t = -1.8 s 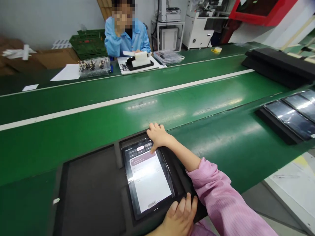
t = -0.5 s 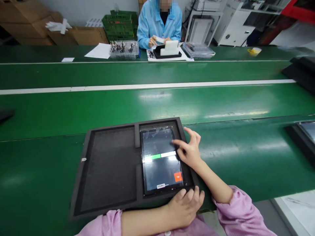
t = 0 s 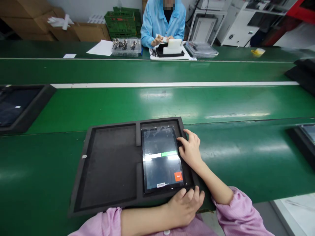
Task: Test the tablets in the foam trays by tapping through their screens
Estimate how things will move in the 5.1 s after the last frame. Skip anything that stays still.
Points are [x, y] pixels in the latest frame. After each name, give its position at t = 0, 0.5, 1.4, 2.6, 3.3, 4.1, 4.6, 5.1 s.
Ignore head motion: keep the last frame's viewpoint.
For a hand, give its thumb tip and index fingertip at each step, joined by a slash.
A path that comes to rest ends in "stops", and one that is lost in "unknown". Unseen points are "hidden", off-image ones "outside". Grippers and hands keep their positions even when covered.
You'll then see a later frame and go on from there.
black foam tray: [11, 109] [11, 109] [11, 109] outside [62, 111] [106, 108] [130, 106] [130, 106]
black tablet with film-covered screen: hidden hidden outside outside [36, 109] [83, 102] [103, 99] [122, 162]
black foam tray with white side sticker: [137, 165] [137, 165] [137, 165] [147, 162] [141, 179] [154, 165] stops
left hand: [196, 206]/[203, 193] [196, 207]/[203, 193] [197, 208]/[202, 194] [23, 131]/[6, 130] [118, 113]/[115, 121] unknown
right hand: [183, 146]/[177, 140] [183, 146]/[176, 137] [166, 155]/[165, 157] [180, 139]/[182, 131] [179, 144]/[179, 132] [193, 140]/[195, 128] stops

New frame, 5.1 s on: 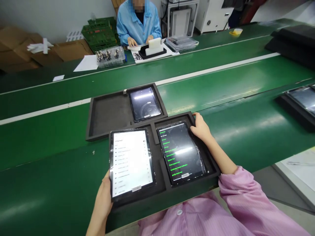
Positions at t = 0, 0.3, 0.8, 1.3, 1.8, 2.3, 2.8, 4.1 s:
left hand: [112, 180]/[113, 161] [111, 146]/[106, 133] [114, 137]/[111, 134] [126, 155]/[110, 140] [128, 159]/[110, 143] [131, 159]/[111, 143] [131, 136]/[136, 134] [137, 135]/[146, 130]
right hand: [192, 128]/[191, 116] [193, 128]/[192, 117] [193, 128]/[193, 117] [193, 128]/[193, 116] [193, 128]/[193, 116] [193, 128]/[193, 116] [191, 122]/[189, 110] [190, 123]/[186, 109]

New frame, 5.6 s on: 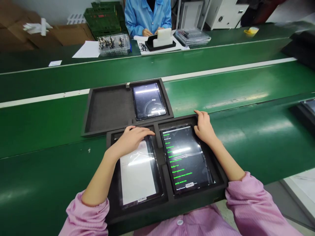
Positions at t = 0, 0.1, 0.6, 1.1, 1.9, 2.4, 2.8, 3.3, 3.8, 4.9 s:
left hand: [141, 137]/[153, 136] [146, 143]/[153, 143] [148, 148]/[151, 147] [149, 147]/[151, 144] [142, 162]/[152, 131] [127, 150]/[133, 136] [132, 156]/[131, 142] [132, 156]/[130, 141] [120, 160]/[126, 137] [136, 152]/[135, 136]
right hand: [197, 126]/[194, 111] [197, 126]/[194, 112] [197, 126]/[194, 112] [197, 126]/[194, 112] [197, 127]/[194, 112] [197, 127]/[194, 112] [198, 127]/[194, 113] [198, 126]/[194, 112] [198, 127]/[194, 112] [199, 132]/[194, 128]

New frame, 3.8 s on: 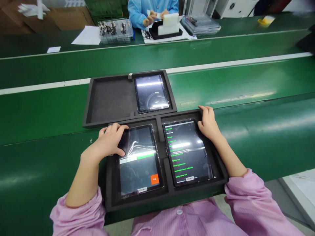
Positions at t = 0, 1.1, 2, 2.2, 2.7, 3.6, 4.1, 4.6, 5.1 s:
left hand: [121, 151]/[128, 129] [137, 144]/[136, 129] [112, 114]/[115, 123] [146, 124]/[148, 124] [146, 129]/[155, 126] [125, 176]/[125, 145] [147, 136]/[148, 129] [154, 135]/[152, 129] [150, 129]/[151, 127]
right hand: [201, 122]/[198, 107] [202, 127]/[196, 123] [202, 126]/[199, 126] [201, 126]/[200, 127] [201, 126]/[198, 127] [200, 125]/[198, 126] [200, 125]/[198, 126] [198, 124]/[195, 125] [197, 121]/[193, 121]

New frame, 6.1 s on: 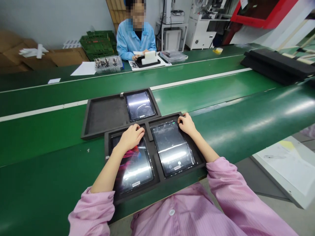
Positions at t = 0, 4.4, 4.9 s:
left hand: [142, 132]/[143, 133] [99, 132]/[104, 134] [99, 131]/[105, 134]

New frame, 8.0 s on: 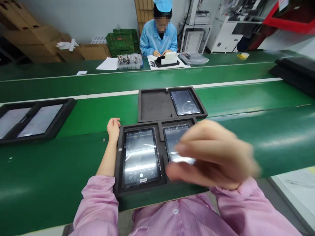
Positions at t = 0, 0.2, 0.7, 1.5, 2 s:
left hand: [117, 117]/[120, 121] [115, 121]/[120, 121] [152, 129]/[154, 129] [153, 133]/[155, 132] [150, 129]/[155, 130]

